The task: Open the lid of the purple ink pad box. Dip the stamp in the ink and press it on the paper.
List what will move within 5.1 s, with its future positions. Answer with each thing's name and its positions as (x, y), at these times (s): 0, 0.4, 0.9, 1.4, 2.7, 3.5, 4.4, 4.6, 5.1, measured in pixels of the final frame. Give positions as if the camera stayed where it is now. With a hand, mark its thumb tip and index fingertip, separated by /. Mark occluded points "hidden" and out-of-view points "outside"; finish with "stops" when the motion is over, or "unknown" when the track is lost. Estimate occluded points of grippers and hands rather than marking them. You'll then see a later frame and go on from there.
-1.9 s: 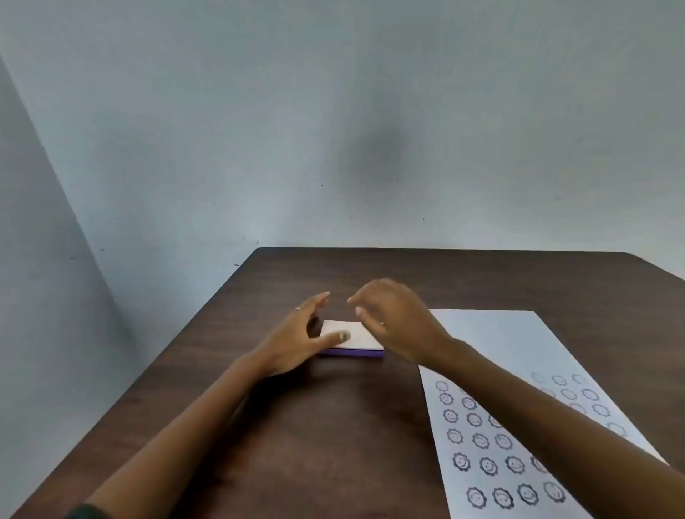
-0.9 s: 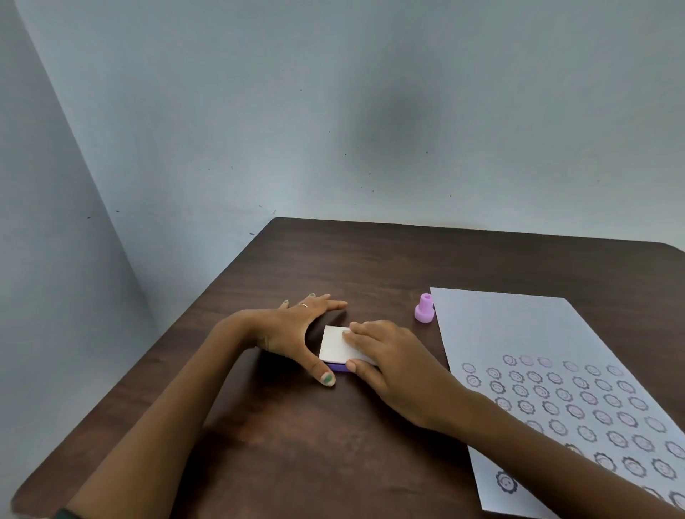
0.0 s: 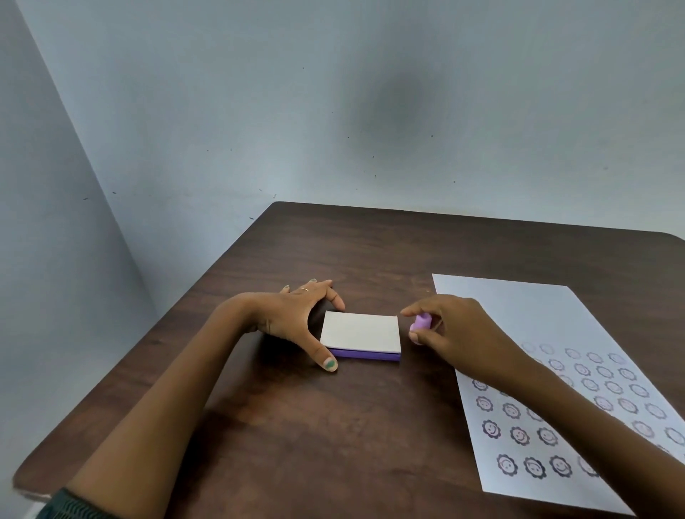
small pink stamp: (421, 325) (419, 337) (419, 337) (419, 337) (420, 328) (429, 279) (460, 259) (458, 262) (432, 278)
stamp cap with yellow smiley: hidden hidden hidden hidden hidden (415, 282) (433, 348) (426, 351) (426, 351)
left hand: (334, 367)/(344, 314) (333, 368)/(342, 317) (335, 366)/(343, 311) (340, 361)/(345, 276) (344, 361)/(342, 272) (425, 292)/(415, 260) (449, 348)/(455, 325) (449, 345)/(452, 315) (331, 356)/(340, 281)
right hand: (407, 322)/(399, 308) (378, 355)/(367, 311) (382, 318)/(371, 317) (383, 272)/(373, 277) (407, 340)/(405, 322) (434, 267)/(417, 275) (462, 249)/(455, 254) (458, 251)/(450, 257) (424, 277)/(424, 263)

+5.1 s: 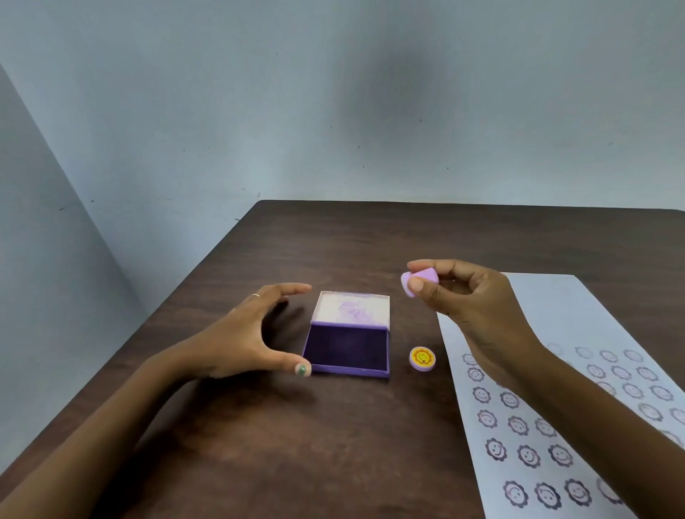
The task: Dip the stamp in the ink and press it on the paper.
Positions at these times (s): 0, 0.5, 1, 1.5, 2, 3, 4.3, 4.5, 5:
small pink stamp: (420, 281) (348, 329) (320, 343) (318, 348) (320, 346) (317, 349) (494, 297) (505, 307) (499, 332)
left hand: (312, 374)/(321, 287) (310, 383)/(322, 313) (310, 377)/(320, 313) (311, 376)/(320, 310) (312, 377)/(321, 309) (312, 373)/(321, 307) (360, 345)/(353, 290) (459, 361)/(439, 290) (516, 406)/(480, 313)
right hand: (412, 280)/(412, 263) (345, 329)/(345, 305) (308, 347)/(303, 325) (310, 351)/(303, 332) (314, 344)/(309, 330) (314, 353)/(306, 342) (509, 297)/(498, 274) (519, 310)/(510, 288) (504, 331)/(498, 310)

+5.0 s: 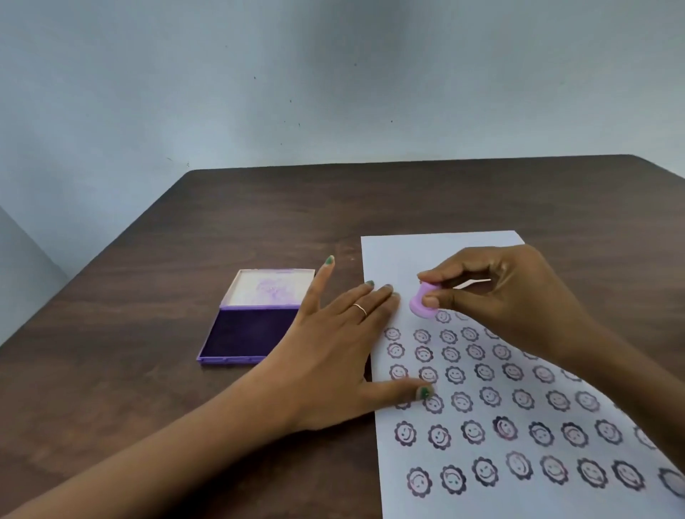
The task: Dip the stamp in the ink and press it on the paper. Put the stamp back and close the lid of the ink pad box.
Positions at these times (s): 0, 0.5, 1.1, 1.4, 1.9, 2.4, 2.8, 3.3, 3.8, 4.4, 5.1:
small pink stamp: (425, 300) (422, 307) (420, 310) (420, 311) (419, 313) (418, 312) (418, 313) (419, 312) (418, 312) (456, 260) (459, 255)
left hand: (429, 384)/(405, 280) (429, 384)/(406, 280) (427, 387)/(405, 283) (427, 386)/(405, 282) (427, 386)/(405, 283) (426, 386)/(403, 284) (426, 386)/(405, 285) (425, 385)/(404, 285) (426, 385)/(403, 285) (420, 357)/(405, 274) (357, 346)/(357, 330)
right hand: (423, 300)/(417, 277) (420, 305)/(411, 283) (417, 308)/(408, 284) (417, 309)/(408, 287) (411, 313)/(407, 291) (410, 308)/(406, 286) (409, 311)/(405, 292) (409, 307)/(407, 290) (412, 311)/(411, 297) (459, 259)/(464, 239) (463, 252)/(468, 234)

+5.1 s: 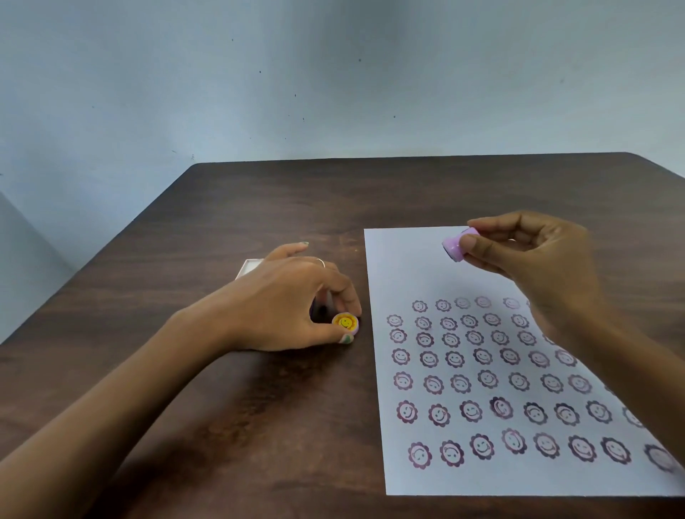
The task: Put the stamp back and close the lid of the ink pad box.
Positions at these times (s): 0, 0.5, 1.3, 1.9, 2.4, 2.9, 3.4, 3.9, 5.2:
purple ink pad box with white lid: (249, 268) (249, 268) (249, 268) (249, 268) (249, 268) (249, 268) (249, 268) (219, 312) (160, 318)
small pink stamp: (459, 244) (424, 246) (409, 258) (411, 266) (401, 290) (346, 256) (338, 258) stops
stamp cap with yellow smiley: (345, 323) (382, 272) (391, 264) (393, 272) hidden hidden hidden hidden hidden
left hand: (361, 331)/(361, 316) (388, 285)/(385, 268) (390, 266)/(393, 255) (391, 279)/(387, 260) (339, 269)/(346, 226) (255, 333)/(255, 236) (250, 357)/(253, 245) (255, 345)/(252, 242) (252, 350)/(233, 221)
right hand: (464, 241)/(468, 224) (450, 248)/(441, 224) (430, 265)/(421, 242) (418, 277)/(417, 251) (406, 292)/(408, 266) (351, 254)/(352, 234) (321, 232)/(325, 215) (281, 255)/(289, 255) (281, 245)/(268, 241)

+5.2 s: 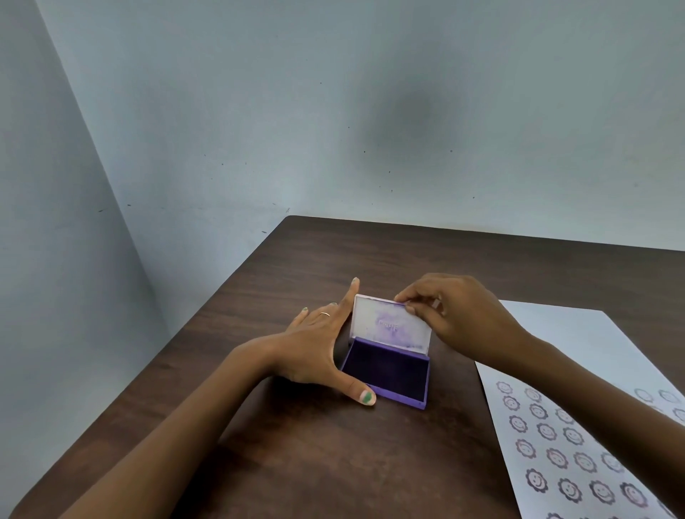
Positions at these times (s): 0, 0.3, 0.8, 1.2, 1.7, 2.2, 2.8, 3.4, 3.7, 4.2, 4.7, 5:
left hand: (373, 394)/(359, 275) (371, 395)/(369, 291) (367, 394)/(375, 323) (365, 388)/(378, 330) (368, 386)/(379, 333) (370, 384)/(381, 331) (396, 383)/(399, 331) (431, 383)/(435, 330) (434, 384)/(430, 324) (439, 383)/(433, 319) (430, 392)/(425, 336) (433, 391)/(424, 332)
right hand: (406, 302)/(393, 298) (407, 340)/(392, 327) (389, 378)/(385, 334) (392, 391)/(395, 319) (403, 397)/(405, 328) (412, 396)/(407, 338) (419, 381)/(410, 339) (430, 372)/(431, 375) (432, 372)/(427, 369) (441, 384)/(424, 367) (436, 389)/(421, 365) (441, 393)/(423, 368)

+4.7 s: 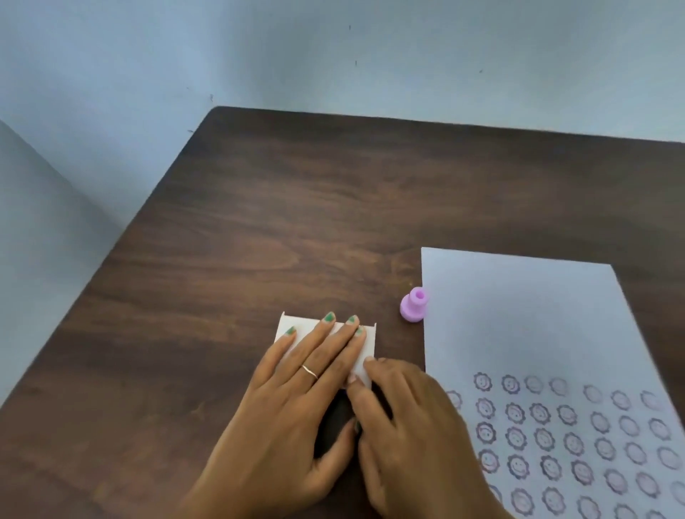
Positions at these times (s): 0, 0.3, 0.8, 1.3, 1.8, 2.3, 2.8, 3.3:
white paper sheet with smiley prints: (546, 391) (546, 391) (551, 408) (572, 405) (609, 410) (579, 395) stops
left hand: (357, 418)/(363, 336) (360, 419)/(363, 330) (357, 414)/(354, 325) (385, 389)/(360, 307) (390, 368)/(366, 289) (386, 367)/(367, 288) (388, 369)/(367, 288) (392, 353)/(371, 275)
right hand: (366, 412)/(354, 374) (370, 421)/(356, 380) (430, 401)/(436, 333) (499, 387)/(537, 329) (520, 392)/(553, 329) (486, 379)/(523, 320) (409, 317)/(414, 275) (408, 289)/(410, 259)

